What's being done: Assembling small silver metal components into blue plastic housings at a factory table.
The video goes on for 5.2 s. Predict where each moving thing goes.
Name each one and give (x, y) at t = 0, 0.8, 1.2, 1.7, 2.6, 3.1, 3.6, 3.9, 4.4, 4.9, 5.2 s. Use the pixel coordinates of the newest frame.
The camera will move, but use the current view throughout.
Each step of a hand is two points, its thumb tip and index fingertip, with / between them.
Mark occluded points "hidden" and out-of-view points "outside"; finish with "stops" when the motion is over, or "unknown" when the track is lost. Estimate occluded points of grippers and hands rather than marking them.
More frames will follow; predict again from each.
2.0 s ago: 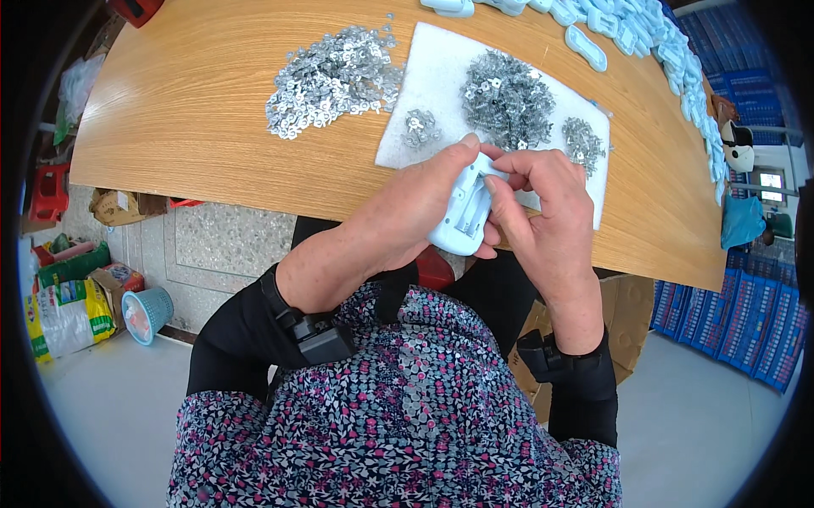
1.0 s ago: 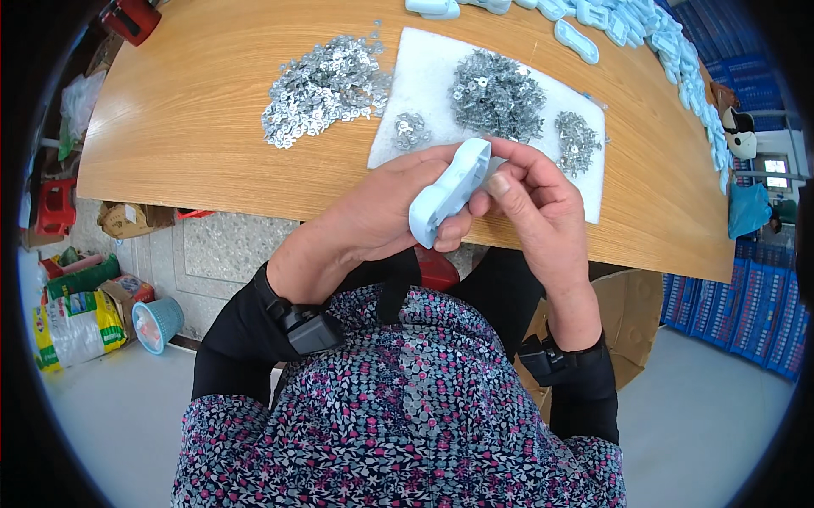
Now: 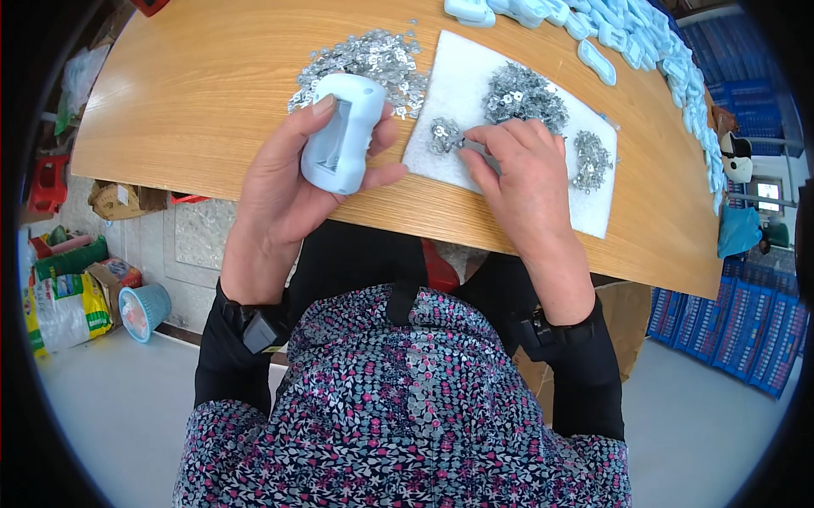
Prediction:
light blue plastic housing: (342, 133) (391, 148) (393, 173) (415, 208) (394, 171) (390, 166) (419, 137) (442, 135) (446, 180) stops
small silver metal contact: hidden hidden hidden (454, 125) (475, 153) (473, 146) (469, 139) (479, 157) (479, 150) (472, 157) hidden
left hand: (328, 94)/(367, 84) (398, 128)/(416, 101) (406, 174)/(430, 136) (419, 233)/(458, 200) (403, 170)/(435, 135) (400, 159)/(430, 123) (454, 139)/(454, 94) (475, 162)/(483, 105) (436, 109)/(487, 135) (437, 118)/(482, 142) (437, 123)/(478, 140)
right hand: (474, 154)/(478, 151) (494, 144)/(497, 138) (480, 130)/(479, 126) (465, 133)/(459, 127) (499, 163)/(493, 150) (493, 165)/(493, 161) (482, 146)/(478, 139) (492, 158)/(488, 151) (492, 159)/(492, 153) (485, 181)/(487, 162) (496, 194)/(495, 169)

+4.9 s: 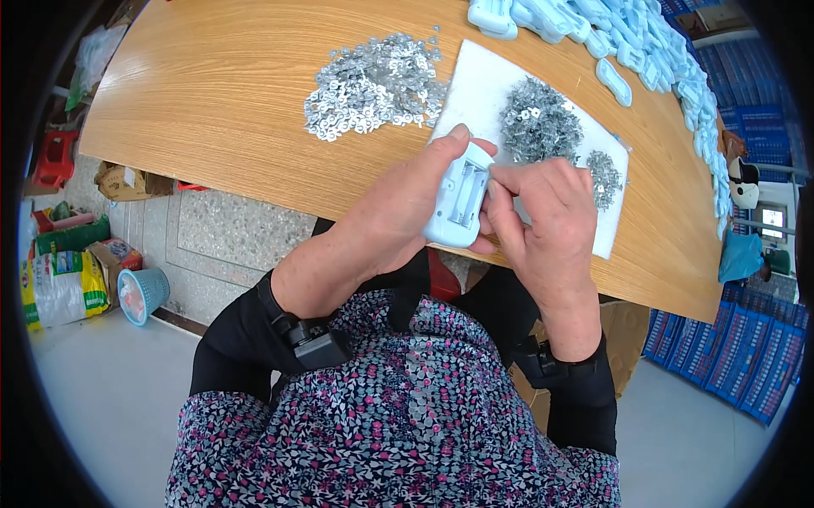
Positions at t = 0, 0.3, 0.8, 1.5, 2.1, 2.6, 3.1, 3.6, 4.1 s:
light blue plastic housing: (460, 196) (461, 195) (470, 196) (498, 217) (496, 205) (476, 201) (486, 218) (567, 268) hidden
left hand: (455, 130)/(497, 156) (454, 134)/(493, 154) (464, 132)/(500, 156) (497, 184)/(518, 147) (481, 173)/(508, 147) (485, 174)/(514, 148) (503, 187)/(524, 156) (548, 234)/(553, 222) (570, 174)/(565, 163)
right hand: (497, 196)/(501, 177) (507, 210)/(509, 185) (523, 196)/(523, 172) (529, 190)/(521, 168) (531, 199)/(526, 169) (516, 180)/(520, 164) (549, 190)/(544, 178) (602, 263)/(590, 253) (623, 363)/(619, 361)

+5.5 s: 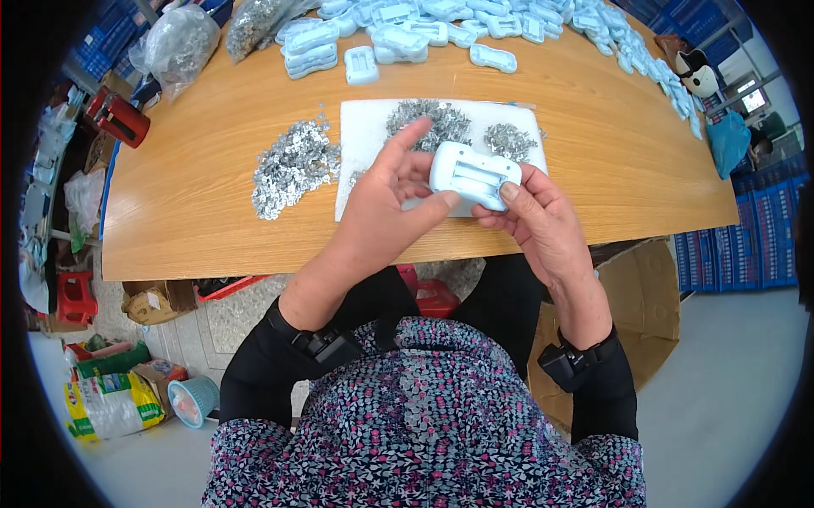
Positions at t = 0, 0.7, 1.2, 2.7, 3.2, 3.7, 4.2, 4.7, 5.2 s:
light blue plastic housing: (476, 177) (405, 208) (420, 223) (441, 228) (444, 226) (453, 237) (424, 230) (455, 197) (420, 273)
small silver metal contact: hidden hidden (500, 173) (436, 195) hidden hidden hidden hidden hidden
left hand: (452, 196)/(438, 133) (408, 168)/(433, 153) (392, 165)/(448, 170) (411, 171)/(456, 192) (413, 172)/(458, 195) (429, 212)/(452, 183) (413, 188)/(453, 180) (423, 186)/(441, 158) (418, 248)/(450, 235)
right hand: (508, 185)/(493, 164) (514, 201)/(510, 193) (510, 179)/(508, 174) (452, 229)/(444, 197) (469, 206)/(462, 173) (463, 204)/(453, 198) (448, 206)/(440, 187) (439, 234)/(467, 188) (453, 226)/(447, 206)

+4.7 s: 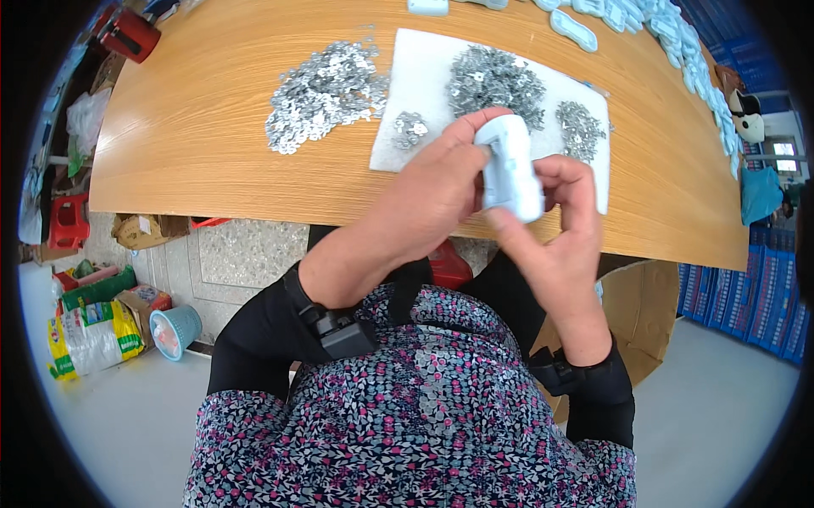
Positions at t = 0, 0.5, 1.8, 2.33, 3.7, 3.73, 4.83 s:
light blue plastic housing: (510, 169) (455, 251) (451, 164) (443, 186) (458, 198) (453, 195) (391, 204)
small silver metal contact: hidden hidden (486, 177) (473, 152) hidden hidden hidden
left hand: (488, 151)/(509, 122) (478, 230)/(504, 215) (475, 178)/(479, 129) (424, 124)/(481, 139) (451, 161)/(482, 143) (448, 156)/(483, 145) (389, 168)/(439, 151)
right hand: (494, 213)/(537, 166) (517, 209)/(514, 183) (501, 177)/(494, 173) (486, 162)/(482, 157) (493, 170)/(485, 159) (493, 170)/(485, 154) (428, 191)/(427, 155)

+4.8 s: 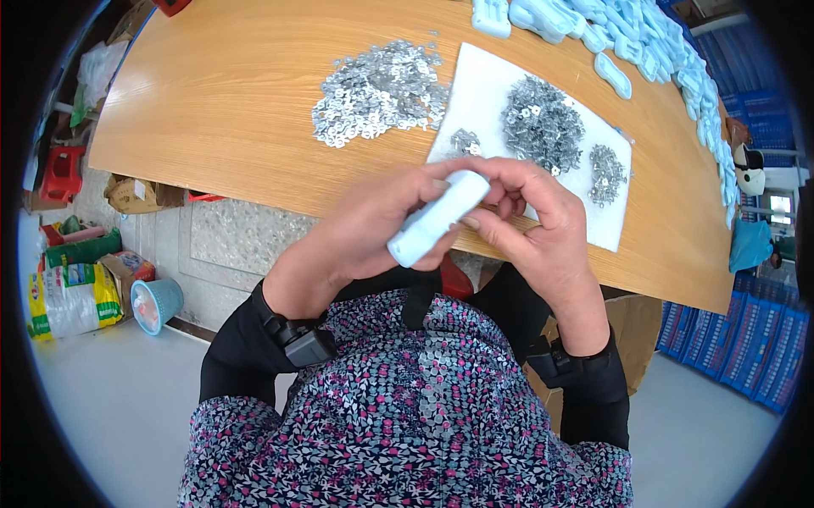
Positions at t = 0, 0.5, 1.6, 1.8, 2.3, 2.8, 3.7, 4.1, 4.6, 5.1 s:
light blue plastic housing: (439, 217) (391, 174) (448, 131) (429, 124) (402, 148) (400, 149) (403, 150) (410, 152) (410, 157) (409, 164)
left hand: (448, 182)/(490, 173) (380, 132)/(417, 114) (483, 158)/(472, 113) (471, 149)/(458, 105) (437, 152)/(437, 116) (436, 154)/(437, 117) (443, 154)/(437, 114) (444, 163)/(445, 127) (446, 172)/(451, 134) (438, 174)/(451, 137)
right hand: (479, 211)/(484, 176) (509, 160)/(508, 142) (509, 176)/(510, 163) (513, 167)/(514, 154) (508, 117)/(505, 111) (565, 153)/(564, 144) (553, 196)/(554, 192) (582, 134)/(586, 130) (508, 41)/(515, 40) (491, 6)/(484, 2)

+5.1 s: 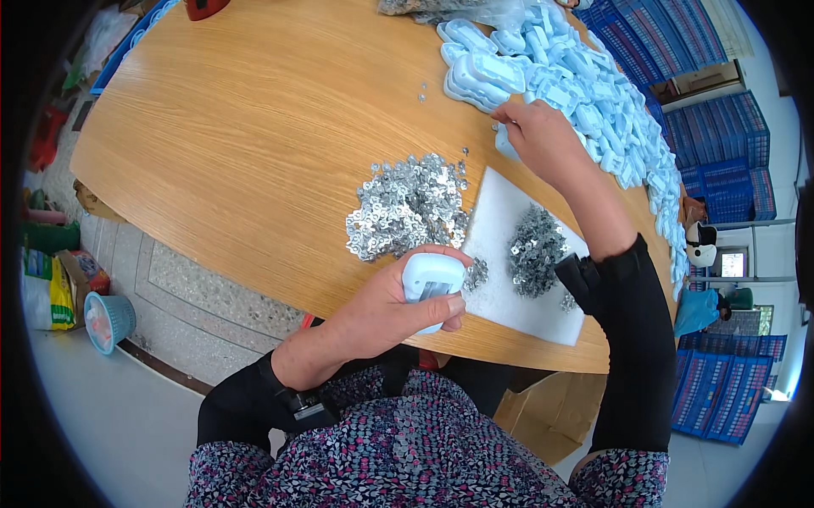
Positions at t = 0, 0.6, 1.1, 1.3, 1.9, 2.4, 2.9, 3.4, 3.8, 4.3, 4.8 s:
light blue plastic housing: (432, 287) (434, 289) (434, 290) (431, 288) (431, 291) (434, 291) (433, 292) (441, 328) (390, 276) (397, 262) (465, 313)
small silver metal contact: hidden hidden (466, 150) (464, 151) (469, 198) (470, 202) (463, 200) (450, 237) (463, 264) (479, 298) (495, 333)
left hand: (460, 303)/(469, 266) (461, 306)/(473, 273) (458, 309)/(470, 274) (458, 307)/(470, 271) (456, 311)/(467, 276) (456, 315)/(470, 276) (455, 322)/(469, 282) (456, 361)/(475, 330) (419, 279)/(425, 227) (424, 262)/(426, 211) (497, 323)/(496, 286)
right hand: (512, 124)/(504, 115) (444, 115)/(421, 99) (478, 150)/(475, 140) (478, 150)/(476, 144) (485, 197)/(484, 189) (487, 205)/(485, 196) (477, 204)/(477, 196) (466, 236)/(468, 242) (460, 287)/(456, 277) (434, 360)/(433, 354) (505, 340)/(508, 328)

